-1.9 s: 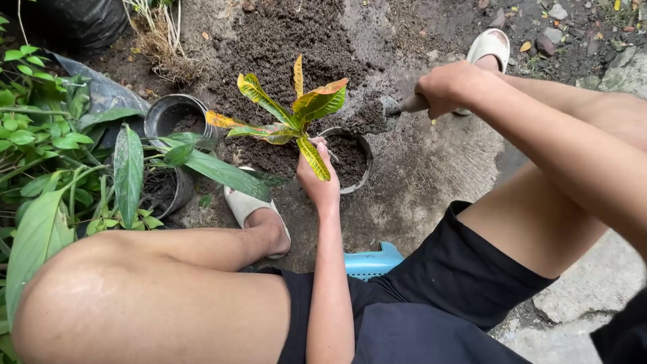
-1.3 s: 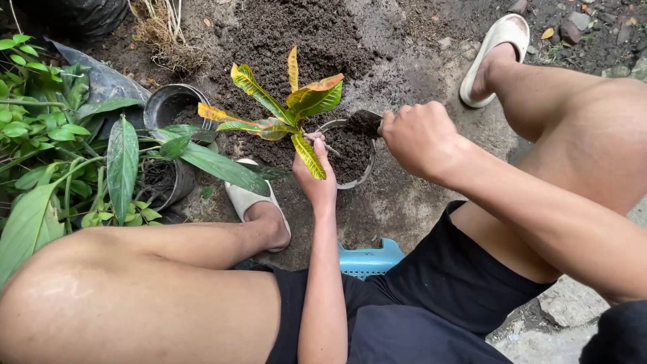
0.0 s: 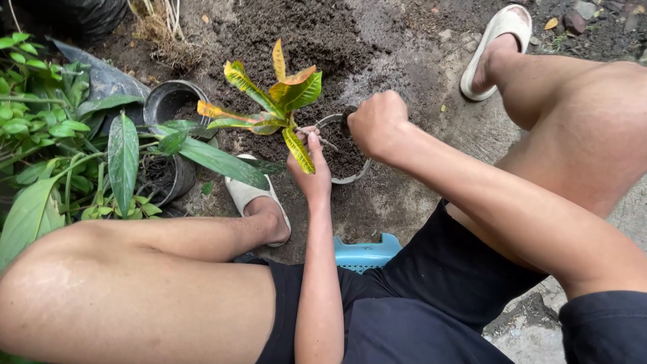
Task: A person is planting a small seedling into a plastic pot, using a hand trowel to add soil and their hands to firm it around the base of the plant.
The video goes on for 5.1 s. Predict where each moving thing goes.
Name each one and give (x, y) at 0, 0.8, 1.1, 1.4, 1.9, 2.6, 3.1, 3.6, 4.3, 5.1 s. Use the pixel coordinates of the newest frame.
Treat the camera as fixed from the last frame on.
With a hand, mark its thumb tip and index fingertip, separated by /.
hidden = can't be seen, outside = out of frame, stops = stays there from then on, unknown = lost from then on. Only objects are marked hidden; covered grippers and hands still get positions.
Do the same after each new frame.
croton seedling with yellow-green leaves: (284, 114) (291, 116) (292, 117) (295, 117) (297, 116) (293, 116) (294, 117) (290, 117) (291, 115) (296, 117)
right hand: (368, 127)/(382, 133) (359, 124)/(368, 131) (359, 124)/(369, 130) (363, 127)/(376, 131) (347, 122)/(368, 120) (354, 131)/(364, 115) (344, 128)/(345, 126) (359, 125)/(366, 127) stops

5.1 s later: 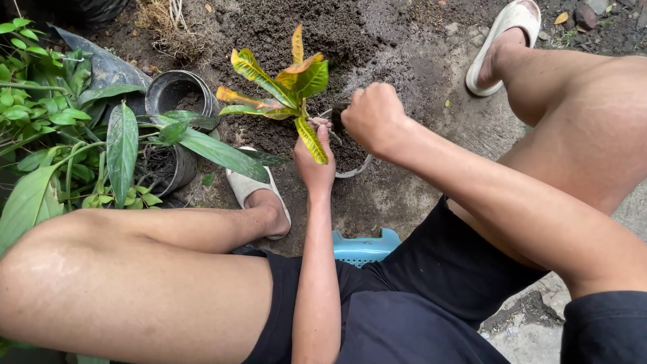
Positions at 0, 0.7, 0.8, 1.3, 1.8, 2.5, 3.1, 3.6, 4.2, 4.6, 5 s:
metal hand trowel: (338, 114) hidden hidden hidden hidden hidden hidden hidden (400, 85) (368, 95) (369, 98)
croton seedling with yellow-green leaves: (297, 107) (299, 106) (301, 106) (297, 108) (300, 108) (300, 106) (302, 110) (308, 114) (305, 119) (297, 128) (303, 127)
right hand: (360, 117)/(370, 120) (364, 127)/(371, 131) (365, 128)/(375, 133) (371, 104)/(376, 112) (364, 118)/(370, 119) (372, 122)/(375, 126) (372, 122)/(384, 127) (377, 107)/(387, 108) (419, 107)/(429, 99) (380, 118)/(382, 107) (391, 122)/(389, 114)

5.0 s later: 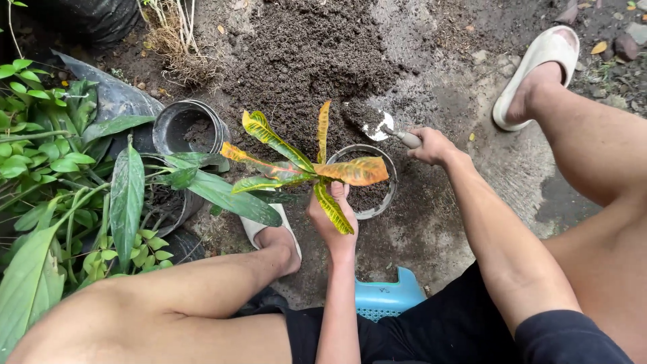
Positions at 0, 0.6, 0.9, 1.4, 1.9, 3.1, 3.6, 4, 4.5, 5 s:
metal hand trowel: (384, 127) (396, 153) (391, 161) (372, 167) (374, 158) (374, 164) (378, 172) (376, 172) (384, 173) (400, 164)
croton seedling with yellow-green leaves: (316, 173) (313, 164) (312, 166) (310, 164) (310, 162) (314, 160) stops
right hand: (407, 155)/(405, 146) (440, 166)/(428, 151) (442, 178)/(414, 157) (398, 181)/(388, 168) (404, 168)/(391, 157) (395, 173)/(393, 168) (397, 184)/(395, 180) (400, 178)/(400, 177) (402, 182)/(414, 186) (437, 175)/(434, 175)

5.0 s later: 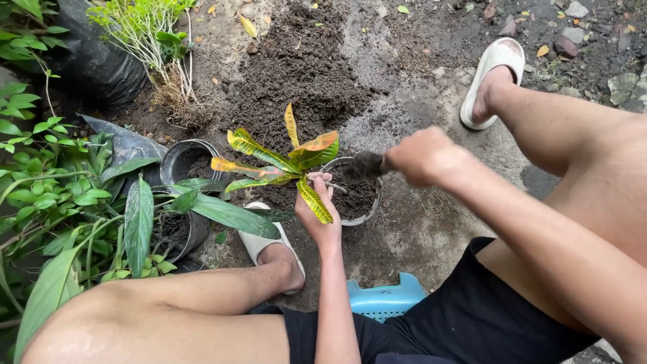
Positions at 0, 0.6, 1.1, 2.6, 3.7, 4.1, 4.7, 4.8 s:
metal hand trowel: (374, 165) (410, 115) (368, 129) (377, 171) (377, 190) (375, 188) stops
right hand: (407, 169)/(407, 171) (422, 140)/(429, 130) (398, 149)/(390, 141) (413, 192)/(393, 173) (389, 215)/(387, 194) (387, 210)/(385, 192) (390, 213)/(380, 196) (393, 214)/(381, 193)

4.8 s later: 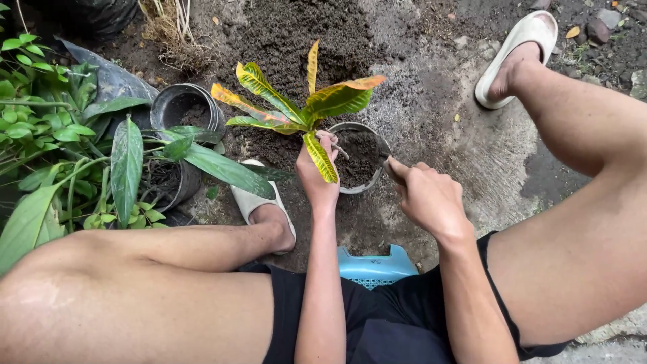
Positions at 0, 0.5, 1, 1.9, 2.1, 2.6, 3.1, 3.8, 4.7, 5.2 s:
metal hand trowel: (384, 158) (381, 161) (389, 155) (391, 175) (383, 184) (411, 169) (393, 114) (366, 109) (403, 165) (382, 169)
croton seedling with yellow-green leaves: (305, 123) (308, 122) (306, 123) (309, 122) (309, 122) (292, 120) (305, 125) (308, 131) (302, 120) (311, 120)
right hand: (402, 189)/(391, 166) (400, 193)/(387, 171) (402, 185)/(399, 163) (406, 195)/(403, 183) (394, 200)/(393, 196) (447, 191)/(439, 175) (401, 141)/(405, 123) (371, 125)/(372, 121) (439, 164)/(423, 162) (393, 174)/(404, 166)

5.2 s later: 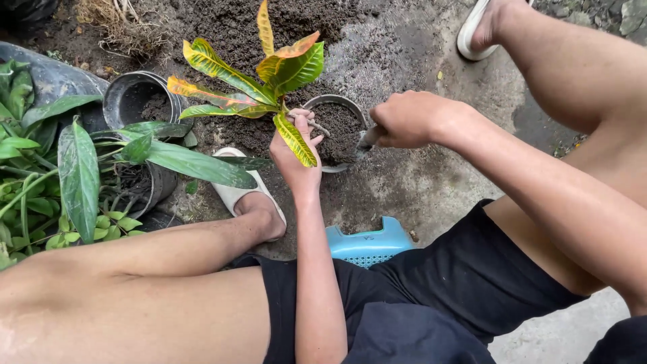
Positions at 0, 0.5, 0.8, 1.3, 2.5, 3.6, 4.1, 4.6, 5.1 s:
metal hand trowel: (363, 145) (365, 151) (367, 148) (369, 155) (370, 163) (375, 154) (402, 122) (377, 127) (366, 131)
right hand: (375, 149)/(386, 138) (375, 150)/(385, 144) (377, 149)/(386, 144) (384, 152)/(397, 146) (393, 154)/(401, 158) (399, 154)/(406, 151) (436, 155)/(433, 131) (401, 161)/(403, 144) (384, 153)/(386, 136)

